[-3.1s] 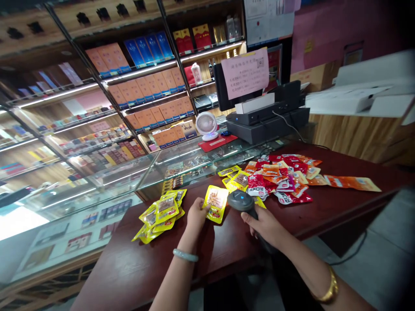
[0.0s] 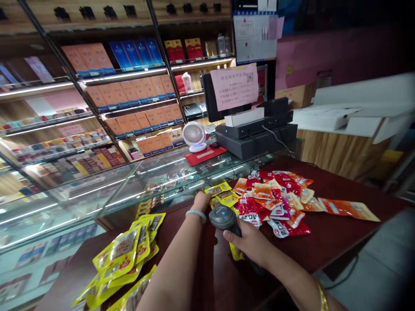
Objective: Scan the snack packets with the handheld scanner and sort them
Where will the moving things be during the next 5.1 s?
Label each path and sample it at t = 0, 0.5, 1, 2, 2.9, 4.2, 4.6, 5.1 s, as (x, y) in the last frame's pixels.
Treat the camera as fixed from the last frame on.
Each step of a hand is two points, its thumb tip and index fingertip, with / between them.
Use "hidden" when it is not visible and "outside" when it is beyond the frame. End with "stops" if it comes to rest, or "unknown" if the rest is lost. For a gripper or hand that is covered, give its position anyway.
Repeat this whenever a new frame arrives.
handheld barcode scanner: (224, 219) (230, 239) (200, 278) (265, 257) (239, 250) (252, 245) (240, 251) (241, 244)
yellow snack packet: hidden (197, 228) (160, 277) (164, 281) hidden hidden hidden hidden
yellow snack packet: hidden hidden (240, 251) (232, 248) (158, 275) stops
yellow snack packet: hidden hidden (222, 209) (222, 209) (222, 209) (220, 230) (207, 239) (168, 248)
right hand: (223, 231)/(224, 226) (229, 260)/(230, 255) (199, 309)/(202, 293) (268, 282)/(269, 278) (241, 272)/(241, 266) (253, 266)/(255, 262) (239, 274)/(244, 270) (243, 264)/(243, 258)

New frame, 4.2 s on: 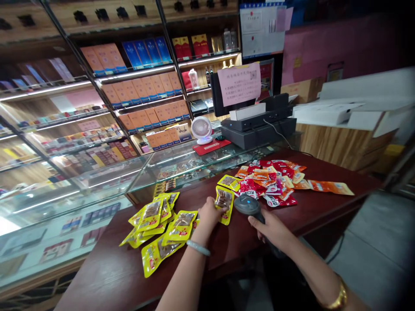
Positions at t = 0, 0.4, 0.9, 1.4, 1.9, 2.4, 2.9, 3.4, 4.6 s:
handheld barcode scanner: (248, 206) (238, 207) (240, 205) (249, 203) (228, 196) (224, 212) (269, 209) (268, 211) (248, 210)
yellow snack packet: (224, 204) (214, 209) (183, 216) stops
yellow snack packet: (230, 182) (230, 182) (230, 182) (231, 183) (214, 196) (183, 204) (188, 199) stops
red and white snack packet: hidden hidden hidden hidden (260, 219) (260, 219) (259, 225) (231, 194) (215, 185)
left hand: (224, 208)/(215, 203) (211, 214)/(202, 209) (220, 186)/(211, 184) (230, 187)/(220, 183) (213, 202)/(206, 195) (179, 205)/(164, 198) (254, 227)/(246, 207) (232, 190)/(233, 191) (237, 190)/(233, 188)
right hand: (247, 216)/(249, 218) (238, 219)/(241, 220) (240, 215)/(241, 215) (249, 211)/(248, 212) (227, 207)/(228, 207) (226, 228)/(229, 226) (270, 220)/(272, 226) (268, 223)/(269, 226) (247, 220)/(250, 223)

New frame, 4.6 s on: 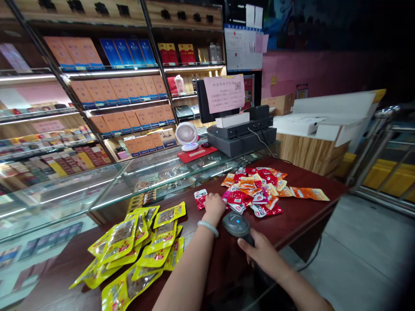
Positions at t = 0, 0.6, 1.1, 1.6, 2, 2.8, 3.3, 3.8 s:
handheld barcode scanner: (237, 225) (238, 221) (235, 212) (229, 214) (232, 216) (257, 229) (245, 228) (250, 232)
orange snack packet: hidden hidden hidden hidden hidden hidden (209, 206) (187, 220)
left hand: (224, 202)/(219, 199) (230, 203)/(221, 197) (208, 208)/(203, 203) (204, 213)/(201, 208) (203, 213)/(200, 206) (224, 200)/(220, 202) (204, 212)/(203, 215) (213, 207)/(208, 211)
right hand: (236, 238)/(238, 239) (239, 230)/(240, 236) (234, 226)/(237, 227) (228, 226)/(232, 229) (233, 228)/(235, 231) (261, 241)/(260, 247) (249, 243)/(248, 246) (253, 247)/(252, 249)

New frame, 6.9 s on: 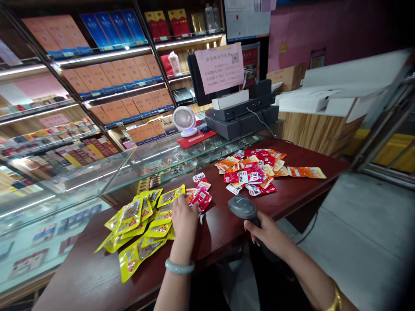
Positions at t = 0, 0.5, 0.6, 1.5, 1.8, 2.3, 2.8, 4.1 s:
handheld barcode scanner: (243, 208) (252, 204) (252, 203) (241, 209) (253, 207) (251, 207) (233, 217) (256, 200)
red and white snack packet: (236, 177) (236, 175) (234, 176) (194, 205) stops
orange snack packet: hidden hidden hidden (235, 178) (236, 177) (224, 180) (208, 197) (197, 192)
left hand: (196, 203)/(191, 197) (225, 177)/(225, 181) (223, 176)/(224, 179) (215, 186)/(212, 185) (242, 186)/(233, 175) (220, 189)/(224, 183) (201, 206)/(206, 195) (229, 198)/(225, 188)
right hand: (242, 220)/(244, 221) (250, 216)/(252, 216) (251, 215)/(252, 215) (240, 223)/(245, 223) (252, 219)/(254, 220) (250, 220)/(251, 219) (233, 232)/(237, 233) (254, 211)/(254, 212)

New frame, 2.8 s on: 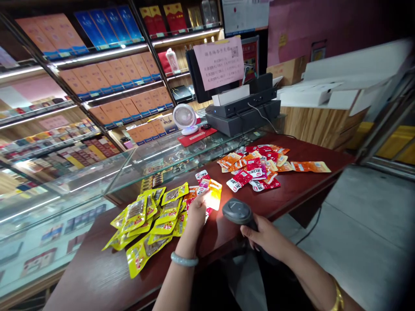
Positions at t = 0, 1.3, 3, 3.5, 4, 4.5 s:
handheld barcode scanner: (238, 213) (261, 196) (243, 160) (227, 170) (231, 169) (248, 160)
orange snack packet: (212, 194) (201, 189) hidden hidden hidden hidden
red and white snack packet: (239, 181) (237, 185) (191, 191) (191, 191) hidden hidden
orange snack packet: hidden hidden (228, 160) (216, 180) (198, 180) (198, 180)
left hand: (205, 203)/(210, 191) (233, 194)/(229, 184) (230, 167)/(225, 163) (212, 187)/(207, 182) (199, 184)/(191, 183) unknown
right hand: (239, 227)/(243, 228) (259, 206)/(259, 207) (237, 163)/(240, 169) (225, 175)/(226, 175) (233, 174)/(230, 173) (250, 163)/(247, 164)

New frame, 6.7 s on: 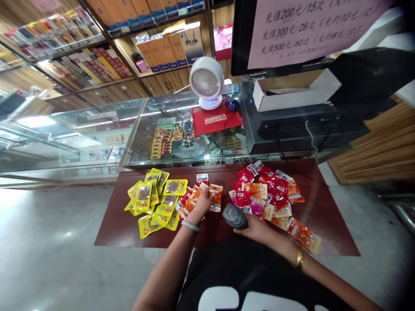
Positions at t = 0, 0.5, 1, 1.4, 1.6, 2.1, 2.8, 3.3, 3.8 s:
handheld barcode scanner: (235, 217) (241, 217) (250, 209) (243, 213) (244, 212) (254, 215) (249, 206) (246, 208) (250, 207)
orange snack packet: (215, 197) (209, 195) (203, 192) stops
red and white snack packet: hidden (239, 197) (236, 195) (230, 203) (213, 205) (191, 203) stops
orange snack packet: (255, 190) (255, 190) (255, 190) (255, 190) (255, 190) (258, 188) (233, 196) (229, 198) (232, 204)
left hand: (211, 194)/(209, 192) (217, 191)/(214, 185) (236, 201)/(232, 194) (230, 204)/(225, 198) (210, 200)/(204, 192) (253, 192)/(253, 182) (231, 205)/(226, 196) (227, 206)/(221, 199) (228, 210)/(219, 202)
right hand: (233, 233)/(229, 217) (240, 232)/(237, 217) (247, 222)/(246, 211) (240, 226)/(238, 215) (241, 226)/(238, 212) (250, 226)/(249, 213) (245, 217)/(244, 208) (242, 221)/(240, 211) (246, 218)/(245, 209)

